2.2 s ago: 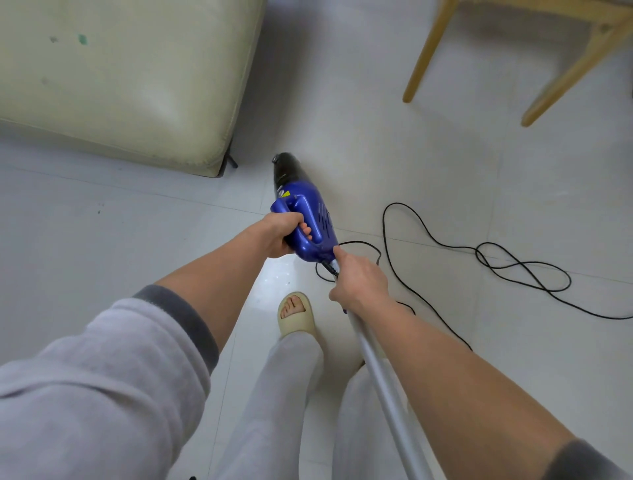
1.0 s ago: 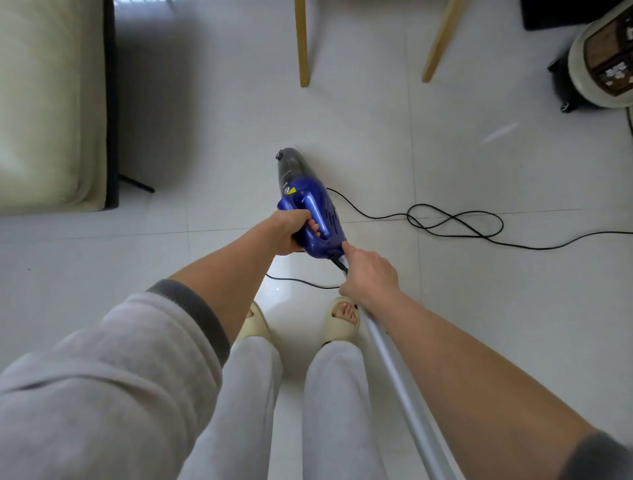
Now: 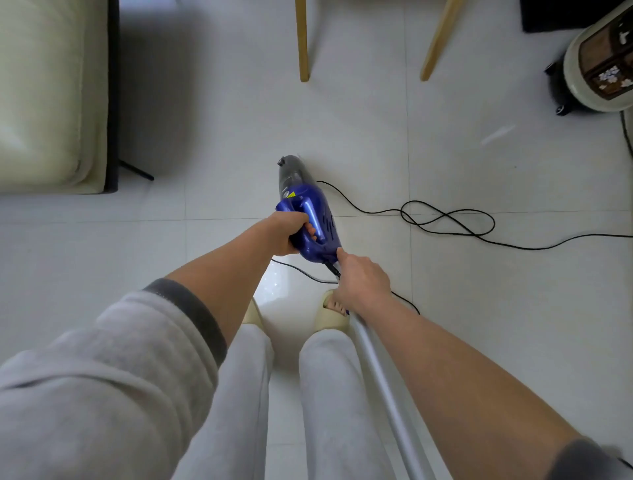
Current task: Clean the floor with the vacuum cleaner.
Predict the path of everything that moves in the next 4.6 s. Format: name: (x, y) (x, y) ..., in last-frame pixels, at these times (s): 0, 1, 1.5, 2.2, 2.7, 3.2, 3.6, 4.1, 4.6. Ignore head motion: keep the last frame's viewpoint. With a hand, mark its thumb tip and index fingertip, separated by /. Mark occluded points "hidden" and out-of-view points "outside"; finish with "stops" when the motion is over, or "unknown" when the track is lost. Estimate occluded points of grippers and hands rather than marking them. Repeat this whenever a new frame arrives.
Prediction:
blue corded stick vacuum cleaner: (311, 219) (211, 241) (178, 255) (164, 252) (197, 250) (252, 246) (287, 241) (262, 226) (259, 212)
left hand: (308, 229)/(312, 229) (217, 251)/(219, 249) (188, 266)/(182, 262) (175, 262)/(176, 258) (205, 260)/(206, 258) (253, 256)/(255, 255) (286, 249)/(288, 249) (264, 233)/(266, 233) (261, 223)/(264, 221)
right hand: (346, 287)/(341, 261) (264, 291)/(254, 269) (237, 274)/(222, 257) (225, 289)/(209, 264) (253, 298)/(243, 275) (296, 305)/(290, 282) (322, 302)/(322, 281) (307, 283)/(300, 261) (312, 263)/(300, 240)

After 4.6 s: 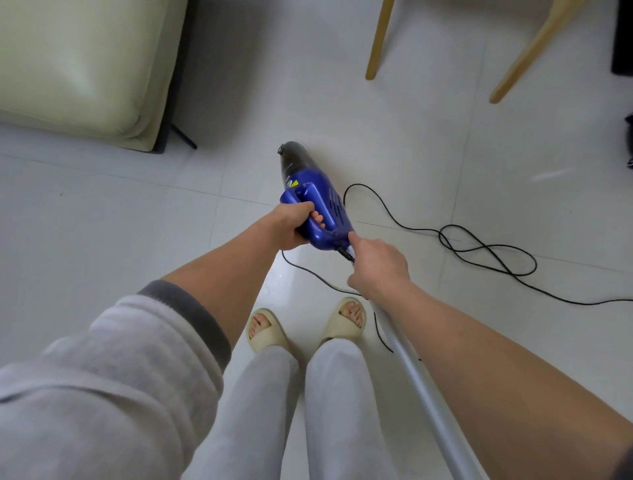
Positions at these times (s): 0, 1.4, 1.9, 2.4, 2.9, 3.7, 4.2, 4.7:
blue corded stick vacuum cleaner: (318, 205) (344, 197) (279, 299) (281, 334) (340, 308) (355, 294) (367, 310) (410, 286)
left hand: (315, 217)/(319, 216) (345, 208)/(349, 206) (284, 305)/(285, 305) (286, 346)/(287, 341) (344, 321)/(347, 317) (356, 309)/(360, 306) (368, 322)/(370, 320) (409, 298)/(412, 296)
right hand: (363, 271)/(354, 244) (399, 256)/(384, 226) (335, 359)/(322, 324) (343, 390)/(324, 353) (406, 358)/(384, 323) (420, 349)/(399, 315) (431, 375)/(416, 345) (473, 342)/(457, 318)

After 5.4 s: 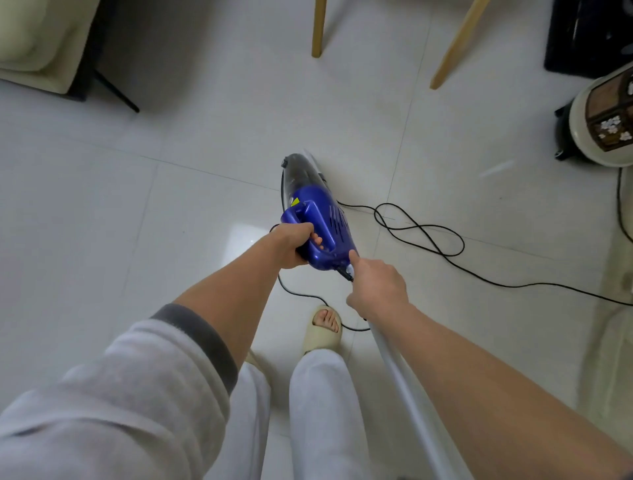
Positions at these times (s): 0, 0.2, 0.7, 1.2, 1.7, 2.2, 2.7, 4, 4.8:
blue corded stick vacuum cleaner: (320, 224) (327, 226) (292, 219) (369, 219) (332, 214) (258, 247) (223, 301) (114, 342) (108, 360)
left hand: (313, 242)/(317, 237) (324, 242)/(325, 237) (287, 227)/(291, 226) (363, 229)/(367, 229) (329, 224)/(333, 222) (257, 263)/(261, 258) (225, 317)/(226, 310) (124, 357)/(131, 346) (123, 372)/(131, 358)
right hand: (362, 287)/(354, 262) (364, 296)/(359, 268) (327, 290)/(324, 265) (398, 292)/(395, 268) (370, 283)/(365, 256) (307, 309)/(298, 279) (266, 374)/(258, 333) (164, 394)/(152, 349) (166, 395)/(155, 366)

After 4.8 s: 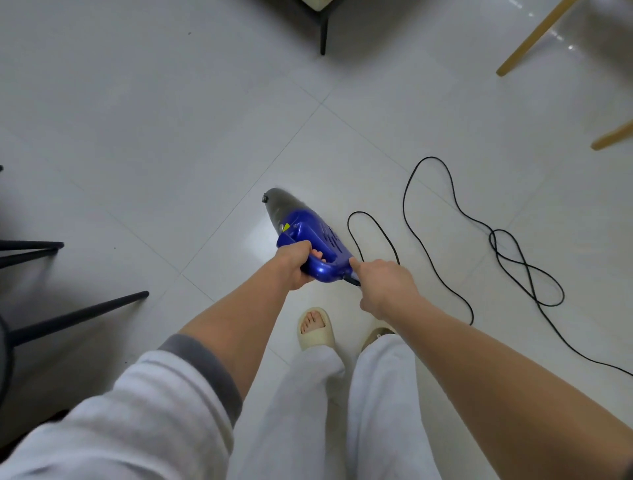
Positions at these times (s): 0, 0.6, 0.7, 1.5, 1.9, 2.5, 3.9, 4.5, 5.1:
blue corded stick vacuum cleaner: (315, 241) (306, 241) (315, 238) (452, 227) (532, 229) (591, 262) (551, 157) (528, 105) (543, 213)
left hand: (321, 258)/(318, 251) (310, 256)/(305, 249) (318, 254)/(316, 248) (446, 238)/(444, 235) (522, 240)/(514, 235) (569, 267)/(578, 269) (531, 165)/(541, 164) (508, 113)/(517, 111) (522, 224)/(527, 224)
right hand: (368, 290)/(356, 265) (355, 295)/(341, 265) (361, 294)/(349, 266) (481, 294)/(479, 270) (550, 297)/(549, 273) (586, 332)/(592, 309) (548, 224)/(550, 201) (516, 169)/(523, 151) (548, 288)/(549, 265)

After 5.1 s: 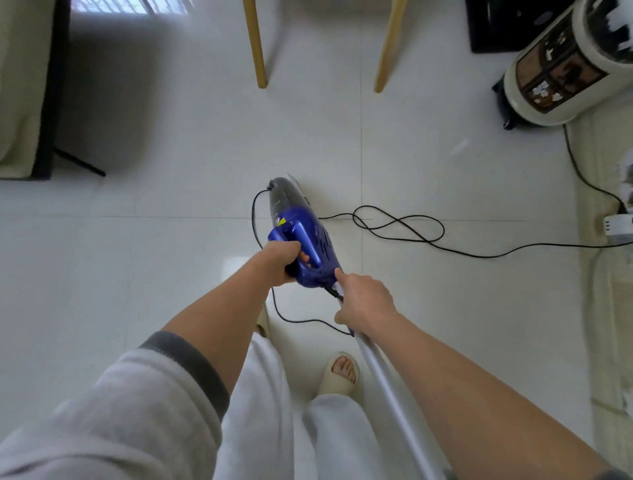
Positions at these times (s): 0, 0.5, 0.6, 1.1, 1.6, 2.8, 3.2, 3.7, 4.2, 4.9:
blue corded stick vacuum cleaner: (305, 242) (370, 285) (378, 282) (349, 268) (301, 305) (156, 314) (90, 305) (94, 271) (99, 241) (71, 212)
left hand: (299, 260)/(304, 256) (368, 296)/(364, 292) (373, 292)/(366, 287) (346, 277)/(345, 275) (298, 317)/(300, 309) (165, 325)/(161, 323) (99, 318)/(106, 309) (106, 286)/(102, 280) (113, 258)/(111, 255) (84, 222)/(84, 217)
right hand: (346, 310)/(338, 284) (408, 362)/(399, 324) (413, 358)/(408, 330) (387, 339)/(383, 316) (356, 366)/(347, 339) (211, 362)/(201, 336) (135, 356)/(130, 334) (138, 314)/(133, 284) (151, 281)/(146, 255) (129, 243)/(120, 224)

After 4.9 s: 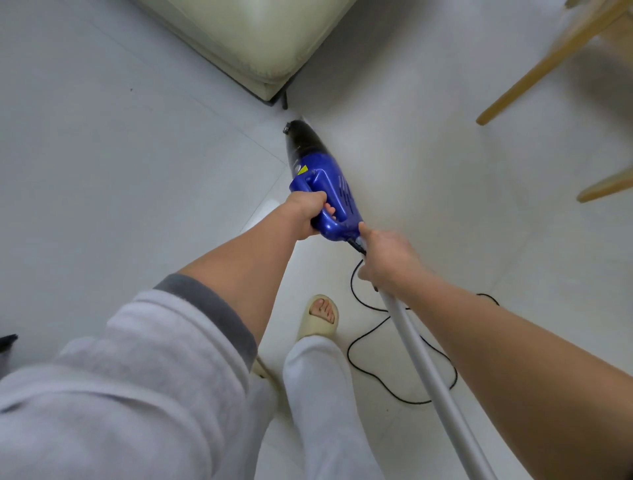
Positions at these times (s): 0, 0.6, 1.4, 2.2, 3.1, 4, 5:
blue corded stick vacuum cleaner: (326, 193) (211, 232) (67, 308) (39, 332) (57, 355) (6, 303) (70, 277)
left hand: (325, 206)/(331, 203) (215, 248)/(218, 242) (83, 319)/(79, 313) (60, 343)/(61, 336) (79, 366)/(80, 358) (28, 313)/(25, 307) (90, 291)/(90, 282)
right hand: (367, 265)/(360, 233) (262, 292)/(253, 257) (124, 350)/(114, 313) (98, 363)/(87, 336) (113, 384)/(99, 352) (69, 318)/(52, 293) (127, 301)/(110, 271)

